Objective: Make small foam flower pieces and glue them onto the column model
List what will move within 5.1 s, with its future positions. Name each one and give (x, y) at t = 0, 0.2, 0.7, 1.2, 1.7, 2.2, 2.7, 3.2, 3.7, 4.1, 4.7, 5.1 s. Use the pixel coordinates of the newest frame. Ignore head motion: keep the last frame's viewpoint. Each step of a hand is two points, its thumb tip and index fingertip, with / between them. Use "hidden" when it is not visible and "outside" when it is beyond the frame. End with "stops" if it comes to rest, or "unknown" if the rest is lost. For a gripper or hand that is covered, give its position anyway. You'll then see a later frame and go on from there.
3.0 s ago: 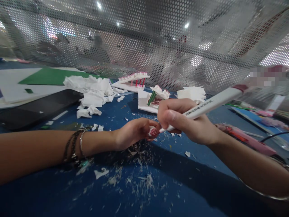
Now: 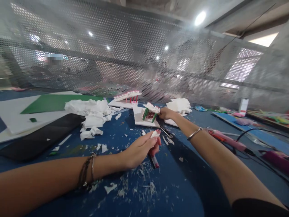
small white and red foam flower piece: (155, 134) (154, 133) (153, 133) (152, 133) (152, 132) (152, 139) (136, 111) (150, 138) (146, 133) (145, 133) (128, 102) (112, 84)
scissors with red and yellow handles: hidden (160, 107) (161, 118) (161, 115) (181, 109) (166, 138) (181, 126) (163, 138) (165, 137) (167, 139) (172, 135) (170, 140)
left hand: (157, 137)/(159, 146) (155, 134)/(157, 144) (155, 135)/(155, 144) (154, 134)/(155, 144) (154, 136)/(154, 142) (163, 146)/(160, 147) (145, 116)/(139, 121) (163, 143)/(162, 145) (162, 139)/(160, 139) (159, 137)/(159, 139) (141, 105)/(140, 111) (124, 87)/(125, 89)
right hand: (156, 118)/(157, 116) (160, 112)/(160, 110) (160, 118)/(161, 117) (161, 117)/(162, 115) (180, 113)/(185, 116) (171, 146)/(173, 142) (184, 132)/(190, 134) (170, 147)/(172, 144) (172, 146)/(174, 143) (174, 146)/(176, 144) (179, 141)/(182, 139) (177, 145)/(179, 142)

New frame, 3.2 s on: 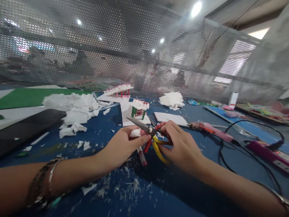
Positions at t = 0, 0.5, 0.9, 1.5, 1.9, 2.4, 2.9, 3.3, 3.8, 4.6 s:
small white and red foam flower piece: (138, 133) (134, 127) (133, 127) (112, 94) (92, 74) (132, 125) (136, 146) (137, 143) (122, 114) (126, 126)
scissors with red and yellow handles: (153, 133) (155, 132) (157, 134) (163, 129) (160, 134) (154, 147) (154, 151) (154, 152) (152, 154) (151, 153)
left hand: (151, 137)/(150, 140) (150, 134)/(149, 133) (148, 131)/(148, 133) (128, 98)/(126, 104) (109, 78)/(109, 80) (143, 127)/(141, 133) (149, 151)/(142, 158) (148, 151)/(141, 155) (133, 117)/(130, 122) (129, 127)/(129, 128)
right hand: (160, 141)/(161, 138) (161, 140)/(164, 137) (164, 140)/(166, 138) (169, 134)/(172, 132) (168, 139)/(169, 136) (162, 145)/(164, 143) (168, 142)/(166, 147) (165, 142)/(165, 146) (167, 143)/(165, 146) (166, 144)/(163, 145)

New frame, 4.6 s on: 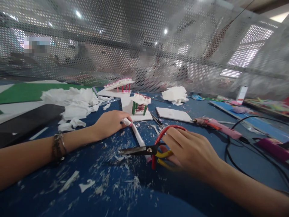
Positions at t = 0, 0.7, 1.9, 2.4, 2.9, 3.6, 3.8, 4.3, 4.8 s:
small white and red foam flower piece: (127, 122) (126, 140) (96, 97) (104, 99) (107, 98) (112, 91) (114, 89) (143, 118) (142, 119)
scissors with red and yellow handles: (153, 150) (168, 130) (174, 128) (171, 130) (170, 131) (168, 132) (171, 133) (180, 127) (173, 140)
left hand: (130, 123)/(130, 123) (125, 146)/(129, 144) (95, 99)/(95, 101) (109, 102)/(102, 102) (107, 98)/(103, 103) unknown
right hand: (169, 141)/(165, 142) (172, 132)/(178, 133) (172, 132)/(183, 133) (171, 134)/(179, 135) (172, 136)/(180, 135) (171, 137)/(178, 136) (169, 136)/(178, 137) (167, 140)/(170, 135) (160, 157)/(172, 147)

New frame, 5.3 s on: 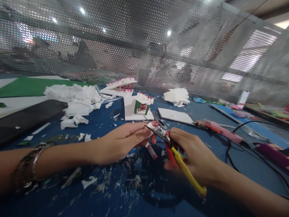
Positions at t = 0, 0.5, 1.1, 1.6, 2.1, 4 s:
small white and red foam flower piece: (153, 126) (152, 129) (158, 136) (155, 138) (154, 138) hidden
scissors with red and yellow handles: (172, 148) (170, 150) (171, 155) (173, 156) (171, 156) (171, 149)
left hand: (152, 130)/(154, 145) (152, 133)/(145, 148) (156, 142)/(150, 160) (155, 147)/(148, 164) (152, 145)/(146, 161) (123, 114)/(124, 112)
right hand: (158, 167)/(171, 153) (158, 171)/(173, 158) (158, 186)/(163, 158) (156, 178)/(173, 163) (156, 174)/(172, 165) (160, 155)/(178, 159)

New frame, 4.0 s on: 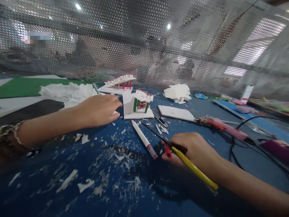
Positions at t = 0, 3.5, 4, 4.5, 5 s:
scissors with red and yellow handles: (172, 148) (172, 131) stops
pink hot glue gun: (224, 127) hidden (204, 100) (192, 102) (195, 101)
left hand: (122, 113)/(124, 110) (149, 120)/(149, 120) (151, 116)/(148, 115) (153, 116)/(149, 116) (153, 115)/(149, 117)

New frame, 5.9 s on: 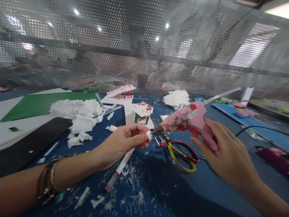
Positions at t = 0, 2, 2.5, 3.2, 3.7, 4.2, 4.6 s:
small white and red foam flower piece: (149, 135) (136, 141) (138, 142) (138, 144) (137, 146) (144, 138) (162, 119)
pink hot glue gun: (189, 118) (240, 146) stops
left hand: (150, 136)/(149, 135) (136, 144)/(136, 141) (138, 147)/(138, 144) (139, 150)/(141, 149) (137, 151)/(138, 150) (136, 132)/(142, 125) (126, 119)/(127, 114)

